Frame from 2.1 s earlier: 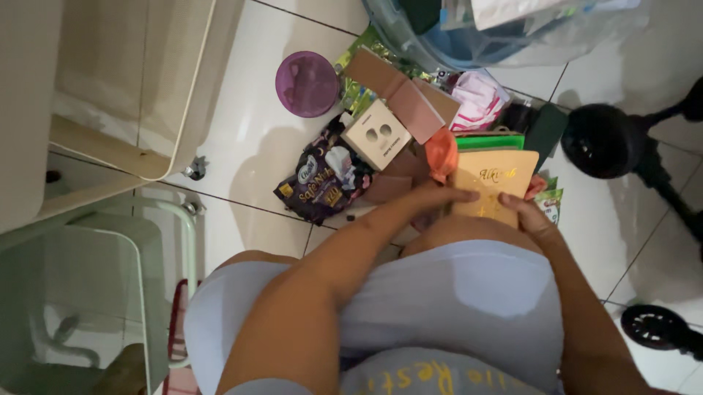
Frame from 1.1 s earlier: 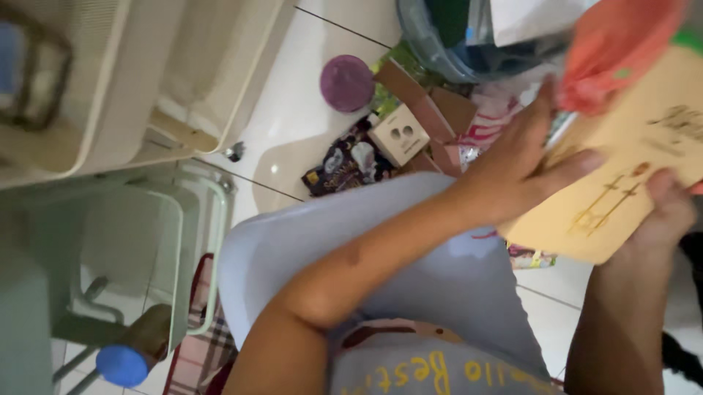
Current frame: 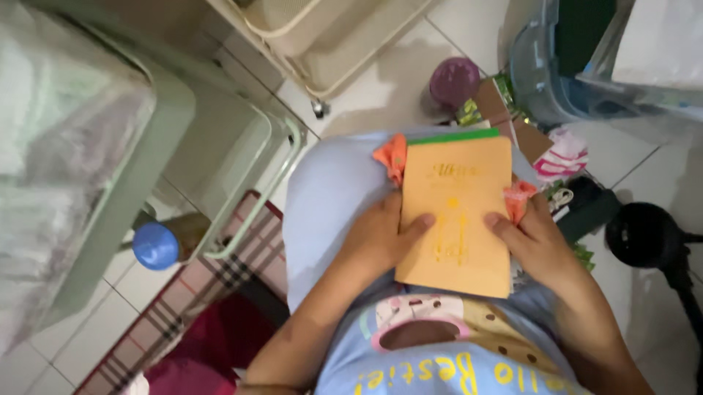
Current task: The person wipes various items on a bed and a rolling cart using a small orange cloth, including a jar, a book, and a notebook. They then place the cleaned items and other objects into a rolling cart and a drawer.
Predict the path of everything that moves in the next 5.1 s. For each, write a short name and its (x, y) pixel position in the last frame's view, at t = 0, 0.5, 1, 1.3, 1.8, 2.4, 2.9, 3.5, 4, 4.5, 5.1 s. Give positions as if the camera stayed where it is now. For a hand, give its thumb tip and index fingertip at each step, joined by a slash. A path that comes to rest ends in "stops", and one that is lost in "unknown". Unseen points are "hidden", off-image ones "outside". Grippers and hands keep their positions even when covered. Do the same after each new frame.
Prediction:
tan Alkitab book: (456, 215) (501, 230) (498, 209) (490, 213) (513, 248) (481, 196) hidden hidden hidden hidden outside
small orange cloth: (518, 200) (584, 219) (522, 253) (493, 156) (454, 211) (554, 138) (445, 192) (470, 204) (534, 182) (566, 223) (518, 202)
orange cloth mitten with green spot: (392, 157) (443, 140) (446, 133) (449, 136) (473, 124) (482, 96) (434, 116) stops
green spiral notebook: (454, 137) (521, 131) (527, 131) (533, 124) (558, 138) (528, 142) (501, 146) (501, 146) (506, 142) (504, 137) (458, 29)
white product leaflet with papers: hidden hidden hidden hidden hidden (447, 214) (447, 214) (447, 214) (456, 216) (480, 212) (466, 111)
red Besi book: hidden hidden hidden hidden hidden hidden (504, 281) hidden hidden hidden (454, 230)
white Thirty Days book: hidden hidden hidden hidden hidden hidden (480, 291) hidden hidden hidden (472, 268)
left hand: (432, 219)/(407, 199) (468, 246)/(444, 193) (445, 206)/(440, 182) (436, 198)/(442, 182) (473, 238)/(458, 201) (425, 191)/(429, 183) unknown
right hand: (492, 217)/(487, 187) (561, 220)/(542, 186) (503, 247)/(513, 214) (507, 159)/(501, 138) (458, 206)/(458, 194) (556, 145)/(555, 139) (464, 210)/(455, 200) (491, 222)/(482, 212) (537, 186)/(543, 183) (531, 219)/(548, 223) (506, 206)/(508, 174)

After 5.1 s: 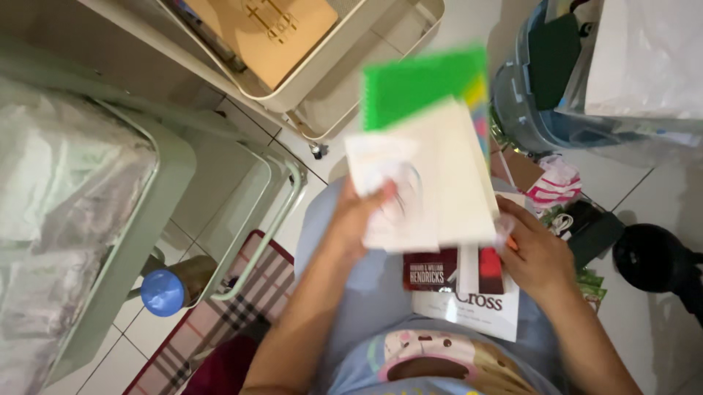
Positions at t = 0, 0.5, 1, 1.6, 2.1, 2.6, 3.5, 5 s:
small orange cloth: (509, 238) (501, 261) (514, 253) (532, 238) (480, 193) hidden hidden hidden
green spiral notebook: (425, 93) outside hidden hidden hidden hidden hidden outside
red Besi book: (450, 269) (449, 245) (459, 233) (476, 222) (460, 208) (496, 214) (530, 234) outside
white Thirty Days book: (470, 307) (474, 322) (474, 322) (476, 305) (470, 292) (438, 246) (400, 172) outside
left hand: (395, 180)/(386, 153) outside outside (454, 242)/(443, 211) (429, 210)/(434, 201) (448, 226)/(437, 197) (359, 157)/(362, 145) unknown
right hand: (498, 242)/(496, 211) (488, 259)/(489, 225) (492, 260)/(505, 224) (505, 250)/(523, 209) (466, 237)/(466, 185) (500, 199)/(550, 151) (576, 207)/(566, 193) outside

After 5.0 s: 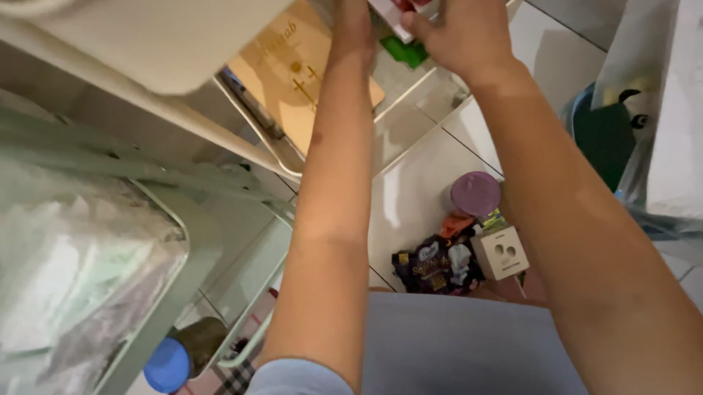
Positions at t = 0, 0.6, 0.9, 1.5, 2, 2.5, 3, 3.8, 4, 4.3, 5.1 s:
tan Alkitab book: (291, 75) (291, 75) (291, 75) (328, 77) (358, 52) outside outside outside outside outside outside
small orange cloth: hidden hidden hidden outside outside outside outside outside outside outside (458, 8)
green spiral notebook: (404, 50) (404, 50) (404, 50) (404, 50) (404, 50) (404, 50) (404, 50) (393, 34) (392, 28) (395, 27) hidden
red Besi book: (409, 7) outside outside outside outside outside hidden hidden hidden hidden hidden
white Thirty Days book: (388, 19) (395, 12) (425, 5) outside outside outside hidden hidden hidden hidden hidden
right hand: (410, 21)/outside (395, 30)/outside (415, 11)/outside outside outside outside (460, 9)/outside (443, 14)/outside (442, 11)/outside (444, 14)/outside (434, 6)/outside

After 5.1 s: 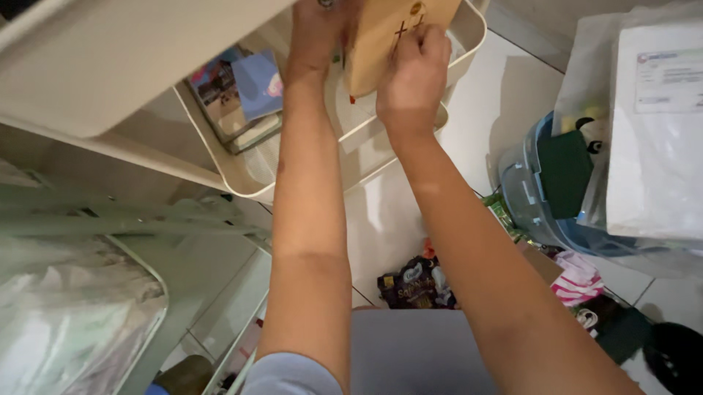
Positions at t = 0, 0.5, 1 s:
tan Alkitab book: (393, 35) (389, 51) (396, 57)
small orange cloth: (420, 57) (417, 68) (463, 61)
left hand: (361, 9)/outside outside outside
right hand: (399, 55)/(399, 45) (422, 70)/(436, 33) (458, 31)/(456, 38)

